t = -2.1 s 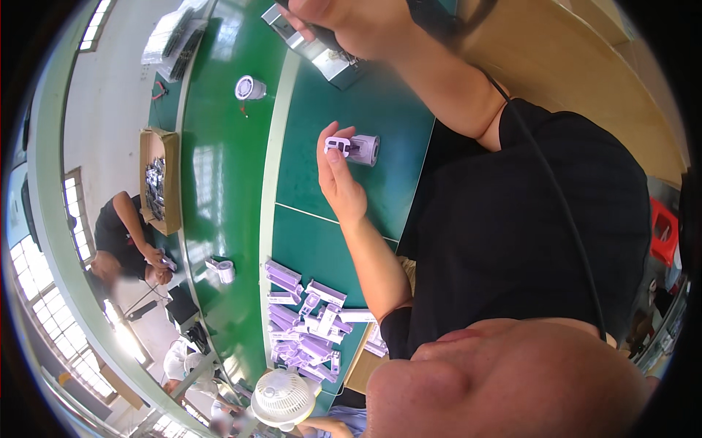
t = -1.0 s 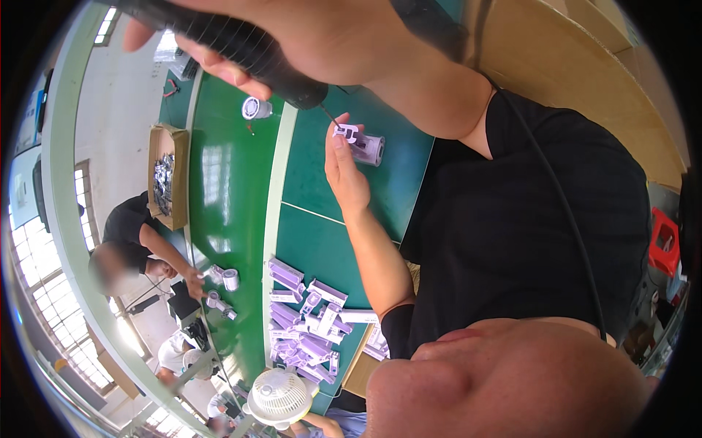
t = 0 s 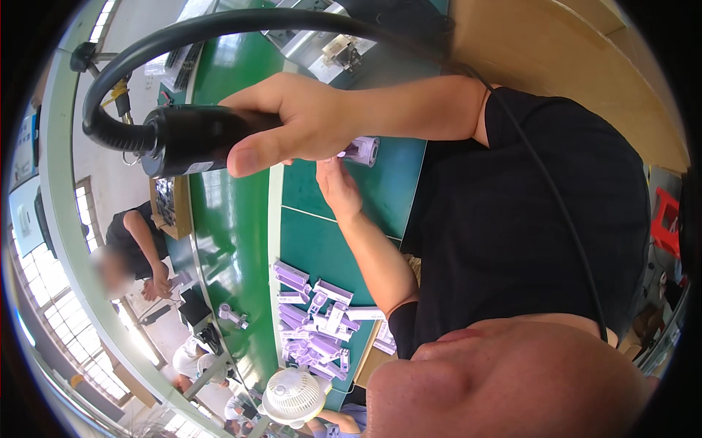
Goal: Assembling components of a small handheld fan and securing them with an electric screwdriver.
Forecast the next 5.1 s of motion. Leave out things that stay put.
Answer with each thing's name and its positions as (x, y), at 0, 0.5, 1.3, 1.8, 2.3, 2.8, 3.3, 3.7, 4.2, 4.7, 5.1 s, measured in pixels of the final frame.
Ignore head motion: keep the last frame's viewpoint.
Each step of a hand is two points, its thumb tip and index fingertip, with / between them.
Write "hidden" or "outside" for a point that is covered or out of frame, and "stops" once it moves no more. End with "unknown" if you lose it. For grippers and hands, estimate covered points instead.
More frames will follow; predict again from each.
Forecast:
black electric screwdriver: (208, 137) (224, 158) (358, 17) (389, 11) (389, 11) (389, 11) hidden hidden hidden hidden hidden
purple handheld fan assembly: (363, 150) (360, 156) (223, 221) (216, 237) stops
round purple fan head: (243, 104) (243, 104) (243, 104) (243, 104) (240, 174) (254, 192) (295, 182) (309, 177) (341, 161) (350, 153) (352, 151)
purple fan handle shell: (292, 274) (292, 274) (292, 274) (292, 274) (287, 275) (284, 250) (297, 219) (302, 215) (308, 196) (317, 171) (323, 163)
left hand: (321, 153)/(330, 133) (327, 155)/(325, 132) (201, 208)/(205, 202) (207, 234)/(205, 236) (291, 267)/(281, 278) (299, 251)/(287, 250) (313, 227)/(300, 225) (318, 222)/(303, 218) (326, 201)/(302, 196) (334, 179)/(307, 168) (336, 175)/(310, 161)
right hand: (224, 175)/(234, 160) (250, 194)/(226, 168) (371, 60)/(308, 29) (401, 82)/(406, 46) (251, 177)/(235, 163) (270, 199)/(243, 184) (320, 190)/(285, 174) (339, 183)/(302, 172) (367, 165)/(333, 159) (376, 152)/(341, 145) (378, 149)/(343, 142)

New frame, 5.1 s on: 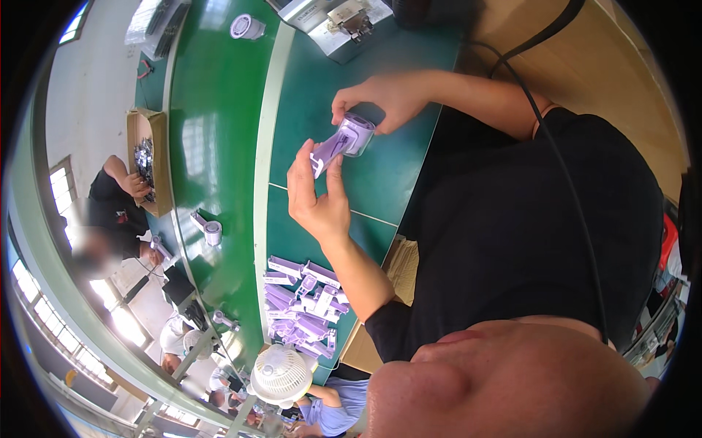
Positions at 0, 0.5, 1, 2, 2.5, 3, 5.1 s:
black electric screwdriver: hidden hidden outside (329, 34) (187, 252) (177, 97) hidden
round purple fan head: (355, 134) (354, 135) (360, 131) (361, 121) (361, 120) (359, 120) (257, 179)
purple fan handle shell: (328, 152) (327, 146) (339, 150) (340, 116) (342, 113) (338, 119) (219, 194)
left hand: (334, 157)/(306, 141) (336, 144)/(310, 121) (329, 134)/(318, 108) (317, 103)/(326, 80) (320, 98)/(330, 76) (311, 110)/(326, 91) (212, 181)/(210, 177)
right hand: (382, 130)/(343, 119) (381, 90)/(363, 60) outside unknown

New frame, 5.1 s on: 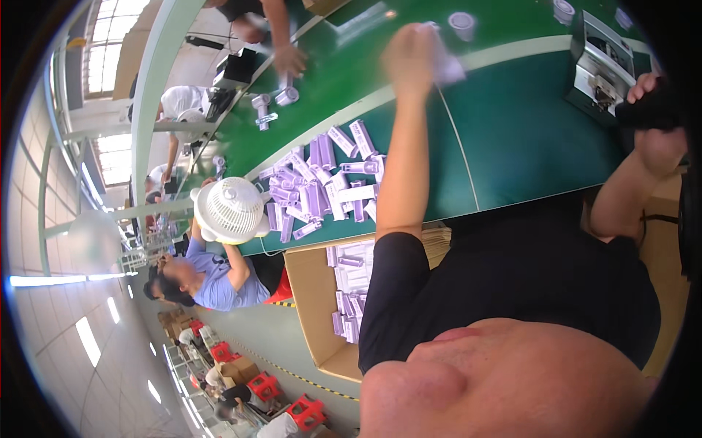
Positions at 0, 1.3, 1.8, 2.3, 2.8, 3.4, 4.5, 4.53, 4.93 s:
round purple fan head: (448, 69) (361, 55) stops
purple fan handle shell: (432, 38) (358, 42) stops
round purple fan head: (462, 25) (462, 25) (439, 31) (465, 57) (467, 167) (475, 163) (479, 194) (480, 195) (481, 186)
purple fan handle shell: hidden (383, 222) (384, 195) (372, 212) (379, 165) (404, 174) (424, 189) (425, 189) (432, 181)
left hand: (426, 29)/(422, 26) (389, 227)/(368, 228) (392, 207)/(373, 198) (366, 210)/(372, 207) (364, 172)/(380, 157) (388, 177)/(405, 159) (401, 183)/(422, 168) (403, 183)/(424, 169) (412, 172)/(429, 160)

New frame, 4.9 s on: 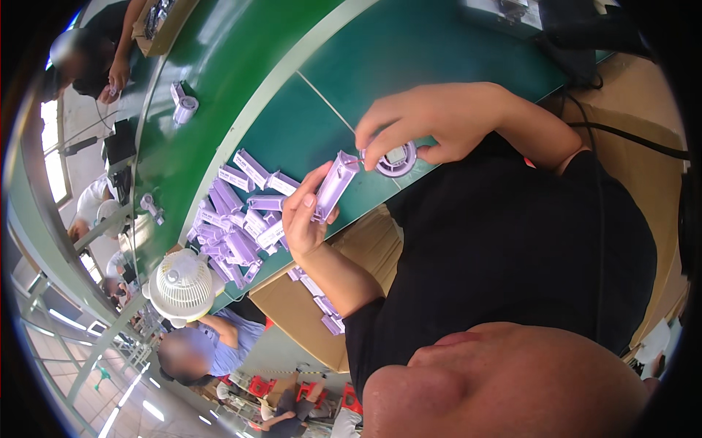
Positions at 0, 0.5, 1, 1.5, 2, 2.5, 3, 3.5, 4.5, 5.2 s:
black electric screwdriver: (592, 33) hidden hidden hidden hidden hidden hidden (620, 44) hidden hidden
round purple fan head: (394, 157) (397, 112) (413, 101) (413, 102) (413, 102) (427, 96) (421, 104) (433, 100) (435, 110) (431, 111)
purple fan handle shell: (335, 186) (346, 129) (376, 102) (398, 101) (403, 99) (404, 77) (401, 87) (423, 76) (437, 89) (426, 99)
left hand: (308, 193)/(323, 161) (343, 159)/(329, 119) (360, 110)/(357, 87) (400, 107)/(389, 86) (415, 99)/(401, 81) (412, 70)/(400, 61) (411, 80)/(399, 71) (425, 65)/(428, 61) (421, 71)/(447, 68) (403, 81)/(430, 73)
right hand: (422, 148)/(381, 166) (425, 107)/(394, 106) (437, 112)/(415, 90) (436, 120)/(412, 74) (437, 119)/(413, 75) (603, 71)/(643, 68) unknown

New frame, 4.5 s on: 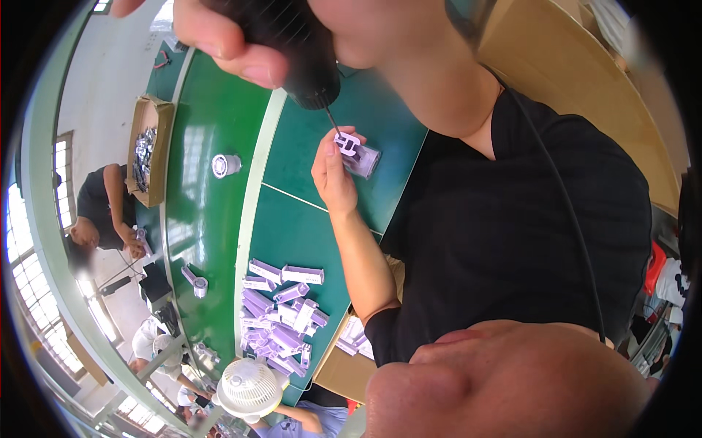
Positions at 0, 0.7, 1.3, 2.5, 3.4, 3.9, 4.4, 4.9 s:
black electric screwdriver: (287, 44) (198, 100) (207, 113) (353, 24) (396, 17) (396, 17) (396, 17) hidden
round purple fan head: (363, 161) (371, 162) (366, 161) (345, 158) (205, 181) stops
purple fan handle shell: (349, 147) (356, 156) (351, 157) (321, 149) (193, 178) stops
round purple fan head: (226, 165) (226, 165) (226, 165) (226, 165) (217, 224) (247, 236) stops
round purple fan head: (294, 2) (294, 2) (294, 2) (294, 2) (294, 2) (233, 118) (286, 161) (326, 154)
purple fan handle shell: (303, 275) (303, 275) (303, 275) (303, 275) (303, 275) (302, 280) (308, 247) (306, 226)
left hand: (327, 143)/(348, 126) (319, 158)/(340, 137) (319, 159)/(339, 140) (301, 149)/(310, 133) (219, 213)/(201, 213) (296, 261)/(264, 258) (331, 264)/(306, 254) (300, 259)/(293, 233)

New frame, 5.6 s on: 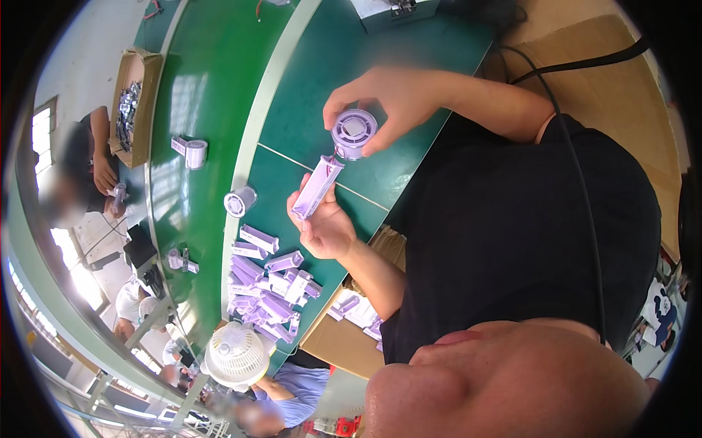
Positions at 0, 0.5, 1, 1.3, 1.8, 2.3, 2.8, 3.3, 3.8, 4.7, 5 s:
black electric screwdriver: hidden hidden hidden hidden outside hidden hidden hidden outside (220, 44) hidden
round purple fan head: (353, 131) (382, 107) (398, 100) (427, 98) (486, 127) (460, 107) (449, 115) (444, 112) (443, 114) (425, 109) (418, 102)
purple fan handle shell: (317, 187) (376, 125) (444, 85) (462, 86) (542, 142) (464, 95) (432, 96) (422, 90) (426, 100) (428, 107) (397, 85)
left hand: (303, 221)/(292, 187) (328, 174)/(314, 145) (334, 140)/(318, 121) (345, 120)/(334, 99) (369, 108)/(365, 76) (345, 81)/(357, 62) (344, 80)/(361, 60) (345, 74)/(363, 56) (341, 82)/(358, 61) (332, 89)/(345, 70) (334, 73)/(342, 59)
right hand: (372, 147)/(338, 123) (393, 125)/(356, 106) (398, 116)/(362, 96) (405, 109)/(380, 77) outside unknown

